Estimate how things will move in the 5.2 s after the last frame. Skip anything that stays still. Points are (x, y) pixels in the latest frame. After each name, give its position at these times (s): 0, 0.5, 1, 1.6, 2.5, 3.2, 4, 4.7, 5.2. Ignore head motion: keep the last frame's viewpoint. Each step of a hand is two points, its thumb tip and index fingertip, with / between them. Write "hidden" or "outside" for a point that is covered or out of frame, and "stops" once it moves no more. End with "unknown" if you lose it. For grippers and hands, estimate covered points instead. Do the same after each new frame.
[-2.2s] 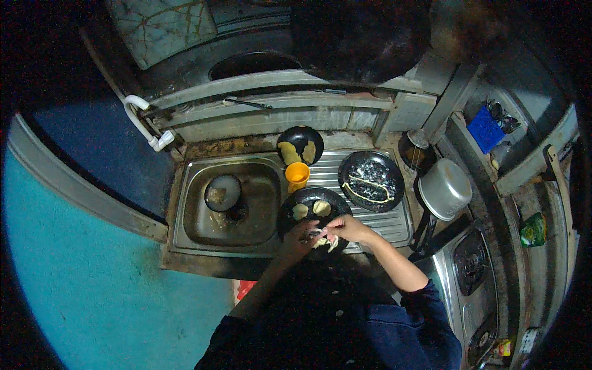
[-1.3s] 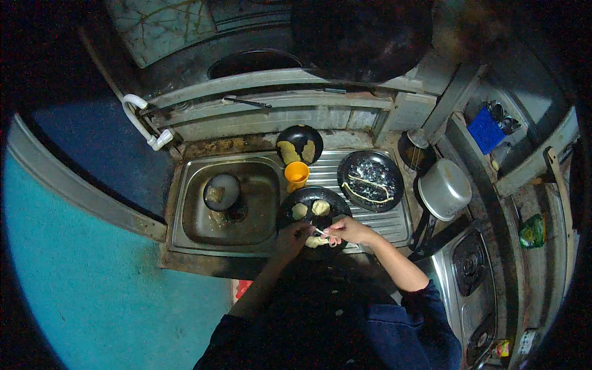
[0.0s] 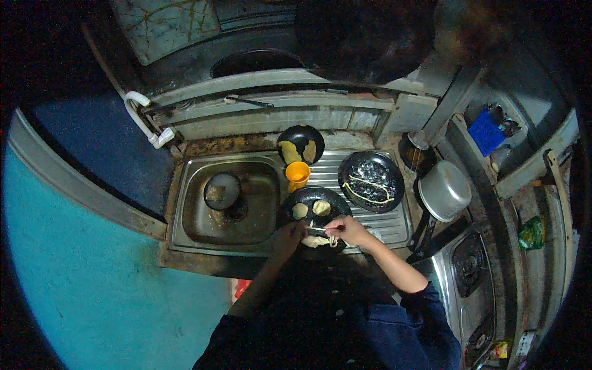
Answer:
left hand: (306, 227)/(305, 231) (314, 235)/(313, 233) (319, 236)/(318, 235) (318, 237)/(318, 233) (315, 233)/(314, 227) (319, 232)/(318, 233) (320, 234)/(317, 229) (320, 233)/(318, 228) (318, 229)/(315, 229)
right hand: (325, 234)/(324, 231) (325, 235)/(325, 236) (325, 239)/(324, 232) (325, 231)/(328, 238) (327, 231)/(324, 228) (325, 235)/(324, 227) (325, 234)/(326, 233) (330, 220)/(325, 227) (327, 234)/(327, 231)

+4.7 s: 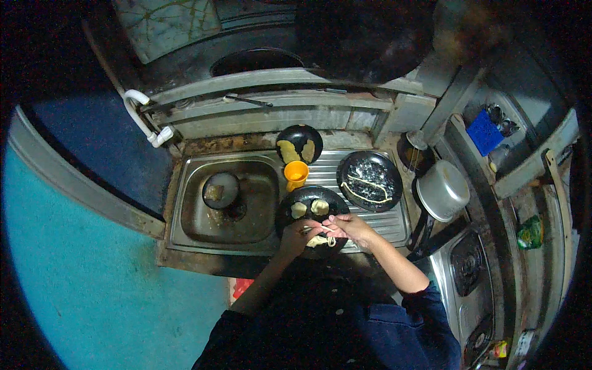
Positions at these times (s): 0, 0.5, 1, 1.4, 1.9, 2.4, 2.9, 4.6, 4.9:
thin strand of dough: (322, 228) (322, 229) (316, 229) (327, 212) (346, 203) (342, 208) (316, 224) (318, 223) (323, 219)
left hand: (321, 231)/(319, 227) (318, 228)/(315, 227) (314, 221)/(316, 236) (316, 223)/(319, 223) (314, 226)/(316, 231) (303, 227)/(304, 227) (312, 217)/(312, 220) (313, 222)/(311, 232) (314, 221)/(313, 226)
right hand: (330, 218)/(326, 226) (328, 233)/(328, 230) (332, 222)/(330, 220) (349, 199)/(346, 196) (393, 162)/(389, 163) (387, 171)/(384, 170) (319, 232)/(314, 226) (329, 221)/(328, 216) (329, 221)/(329, 217)

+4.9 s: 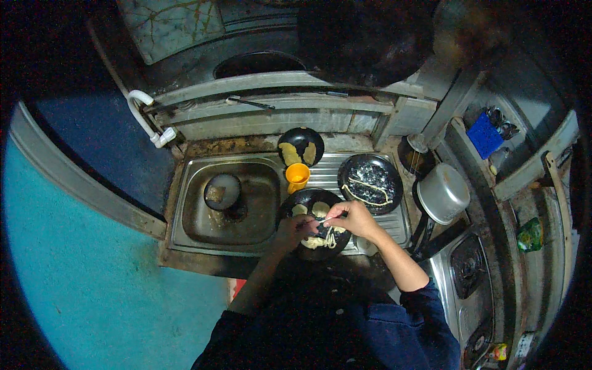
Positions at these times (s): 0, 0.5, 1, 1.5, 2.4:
thin strand of dough: (324, 220) (322, 217) (307, 224) (319, 216) (358, 188)
left hand: (315, 223)/(314, 228) (314, 221)/(317, 226) (303, 203)/(309, 205) (286, 201)/(291, 201) (285, 213)/(280, 208)
right hand: (329, 223)/(330, 219) (332, 216)/(329, 209) (315, 225)/(311, 210) (337, 222)/(334, 227) (383, 196)/(381, 188)

